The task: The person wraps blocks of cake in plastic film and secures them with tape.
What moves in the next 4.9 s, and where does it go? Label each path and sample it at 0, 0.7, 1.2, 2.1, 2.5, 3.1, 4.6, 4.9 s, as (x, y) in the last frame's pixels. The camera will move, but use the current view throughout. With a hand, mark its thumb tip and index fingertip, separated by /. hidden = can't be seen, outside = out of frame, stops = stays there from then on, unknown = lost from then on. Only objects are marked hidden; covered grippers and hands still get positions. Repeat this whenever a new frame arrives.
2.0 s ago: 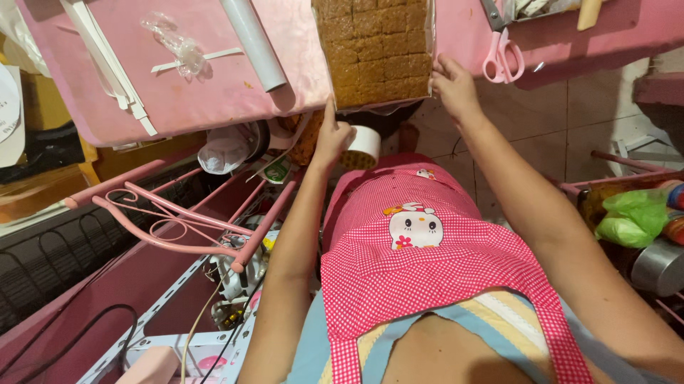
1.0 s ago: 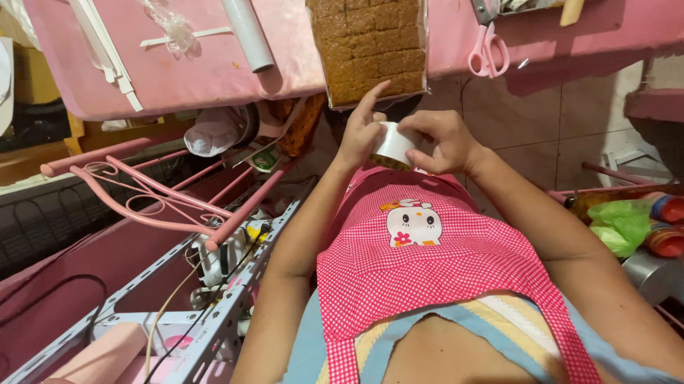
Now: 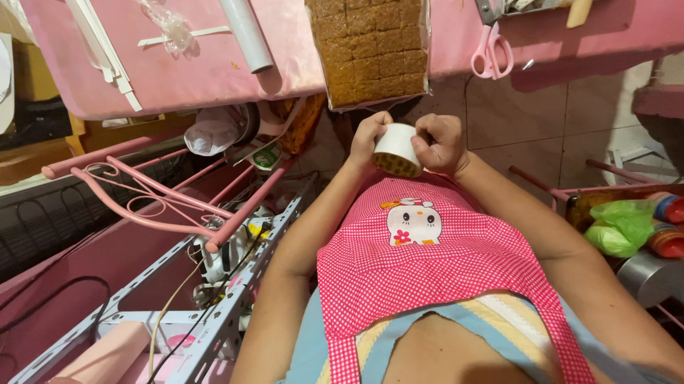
roll of clear tape: (399, 150) (411, 150) (397, 155) (369, 162) (370, 163) (373, 154) (384, 138) (382, 134)
left hand: (387, 128)/(387, 132) (400, 130)/(398, 133) (386, 133)/(387, 137) (365, 138)/(368, 142) (365, 138)/(370, 143) (386, 186)/(371, 147) (384, 131)/(383, 134) (382, 129)/(380, 134)
right hand: (411, 137)/(417, 136) (439, 141)/(433, 142) (420, 142)/(413, 139) (387, 151)/(391, 149) (385, 154)/(384, 143) (395, 138)/(397, 140) (386, 95)/(388, 98) (384, 94)/(390, 93)

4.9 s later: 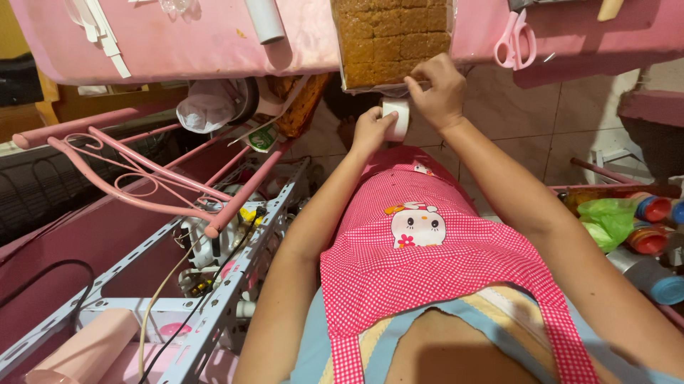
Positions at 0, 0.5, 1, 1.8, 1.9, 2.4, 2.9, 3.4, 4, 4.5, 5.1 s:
roll of clear tape: (395, 119) (394, 122) (397, 130) (392, 148) (394, 152) (395, 156) (396, 158) (390, 170) (299, 82) (254, 27) (261, 24)
pink-handled scissors: (516, 32) (516, 32) (516, 32) (517, 34) (511, 35) (498, 139) (449, 139) (448, 146) (496, 32) (478, 25) (489, 12)
left hand: (396, 114)/(393, 119) (401, 135)/(396, 122) (404, 131)/(399, 127) (395, 136)/(390, 126) (395, 139)/(392, 132) (394, 140)/(392, 136) (395, 140)/(393, 133) (398, 151)/(394, 146) (324, 80)/(312, 55) (291, 38)/(285, 13) (343, 89)/(346, 92)
right hand: (408, 75)/(415, 75) (404, 74)/(389, 74) (406, 96)/(407, 93) (508, 55)/(522, 37) (500, 56)/(523, 27) (489, 162)/(483, 126) (453, 162)/(444, 134) (453, 170)/(443, 141) (485, 59)/(502, 28) (467, 59)/(479, 46) (388, 105)/(400, 95)

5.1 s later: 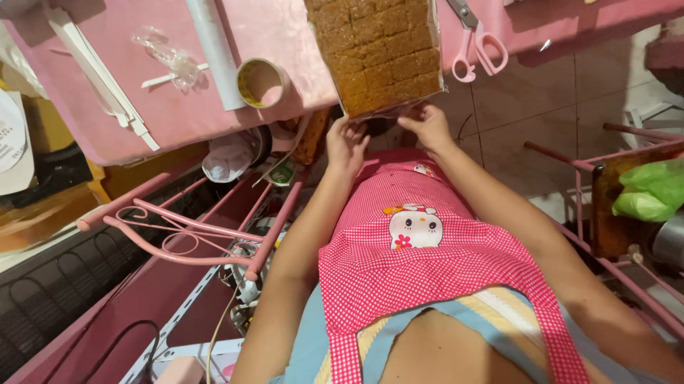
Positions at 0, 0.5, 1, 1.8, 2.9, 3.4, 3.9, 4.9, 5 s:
plastic-wrapped cake block: (377, 51) (379, 50) (380, 43) (371, 26) (380, 23) (374, 4) (387, 6) (374, 40) (375, 44)
left hand: (349, 115)/(352, 116) (336, 88)/(361, 96) (332, 89)/(358, 94) (315, 96)/(306, 94) (318, 26)/(295, 38) (354, 73)/(324, 80) (353, 82)/(319, 82) (358, 121)/(325, 95) (359, 124)/(326, 94)
right hand: (395, 119)/(405, 107) (396, 109)/(406, 102) (398, 83)/(406, 74) (412, 92)/(419, 93) (447, 2)/outside outside outside (426, 43)/(439, 12) (424, 49)/(439, 17)

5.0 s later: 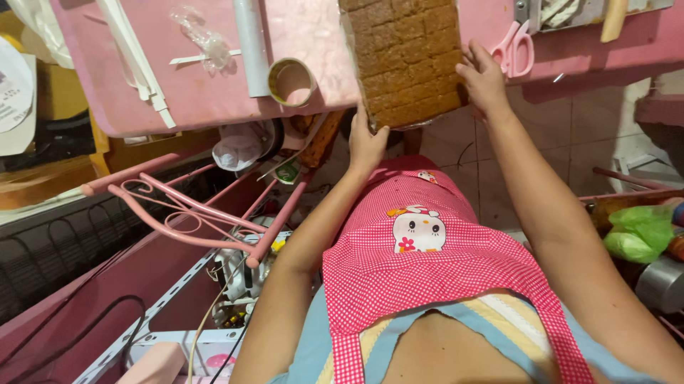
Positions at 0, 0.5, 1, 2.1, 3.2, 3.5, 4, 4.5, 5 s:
plastic-wrapped cake block: (406, 58) (410, 77) stops
roll of clear tape: (292, 82) (289, 84) (393, 130) (447, 186) (427, 170) (420, 167) (425, 171) (429, 176) (416, 174)
left hand: (386, 128)/(359, 95) (303, 109)/(303, 99) (392, 156)/(390, 144) (445, 172)/(438, 170) (426, 152)/(429, 158) (427, 148)/(422, 163) (430, 164)/(426, 161) (434, 165)/(431, 164) (421, 166)/(405, 162)
right hand: (456, 66)/(473, 39) (416, 111)/(424, 110) (426, 146)/(427, 138) (456, 182)/(460, 181) (430, 127)/(444, 124) (419, 147)/(416, 137) (426, 142)/(430, 136) (428, 141)/(428, 138) (506, 94)/(504, 95)

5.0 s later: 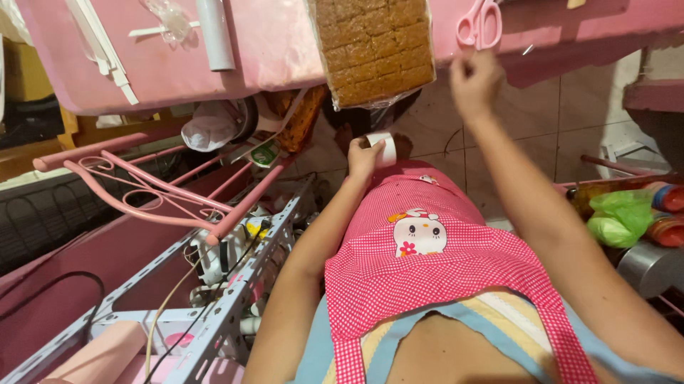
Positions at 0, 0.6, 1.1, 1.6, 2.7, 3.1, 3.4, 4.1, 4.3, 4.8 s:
plastic-wrapped cake block: (374, 47) (374, 47) (374, 47) (374, 47) (374, 47) (363, 29) (361, 26) (357, 12) (359, 10) (356, 5)
roll of clear tape: (381, 149) (388, 155) (384, 159) (386, 159) (256, 37) stops
pink-handled scissors: (480, 19) (469, 76) (443, 134) (435, 129) (467, 18) stops
left hand: (384, 139)/(370, 137) (383, 144)/(383, 141) (383, 145)/(381, 140) (383, 146)/(384, 142) (294, 66)/(271, 50) (326, 63)/(336, 73) (332, 56)/(345, 68) (315, 35)/(333, 62) (319, 38)/(340, 64) (320, 43)/(344, 62)
right hand: (459, 57)/(456, 58) (464, 103)/(466, 71) (447, 162)/(437, 132) (441, 155)/(430, 129) (443, 44)/(465, 15) (369, 98)/(386, 94) (370, 103)/(384, 92) (363, 63)/(372, 56) (370, 62)/(381, 52) (383, 78)/(381, 62)

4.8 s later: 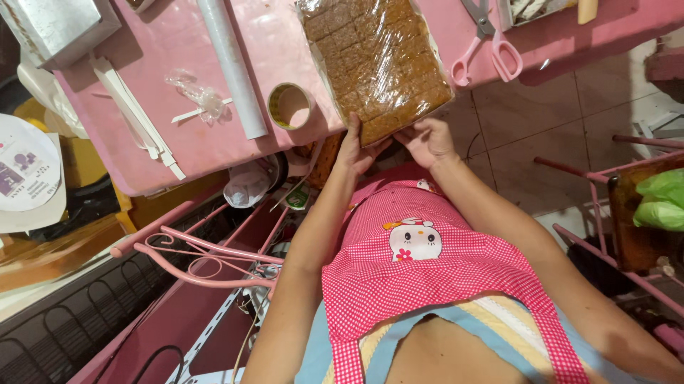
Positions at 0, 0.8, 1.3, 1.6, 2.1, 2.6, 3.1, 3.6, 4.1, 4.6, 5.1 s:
plastic-wrapped cake block: (374, 62) (384, 47) (397, 43) (394, 46) (379, 74) (384, 85) stops
roll of clear tape: (291, 107) (291, 107) (291, 107) (291, 107) (291, 107) (272, 128) (377, 176) (416, 176) (410, 171) (405, 167) (403, 164)
left hand: (350, 107)/(371, 114) outside (357, 71)/(314, 63) (377, 126)/(343, 113) (341, 146)/(317, 127) (296, 140)/(292, 141) (383, 192)/(381, 186) (428, 191)/(420, 176) (413, 158)/(407, 158) (403, 156)/(395, 147) (402, 153)/(400, 146)
right hand: (415, 126)/(409, 111) (417, 110)/(424, 112) (463, 27)/(462, 28) (450, 9)/outside (438, 45)/(458, 23) (404, 110)/(405, 111) (391, 146)/(378, 151) (417, 163)/(419, 161) (410, 160)/(415, 158) (391, 136)/(395, 138) (396, 134)/(411, 121)

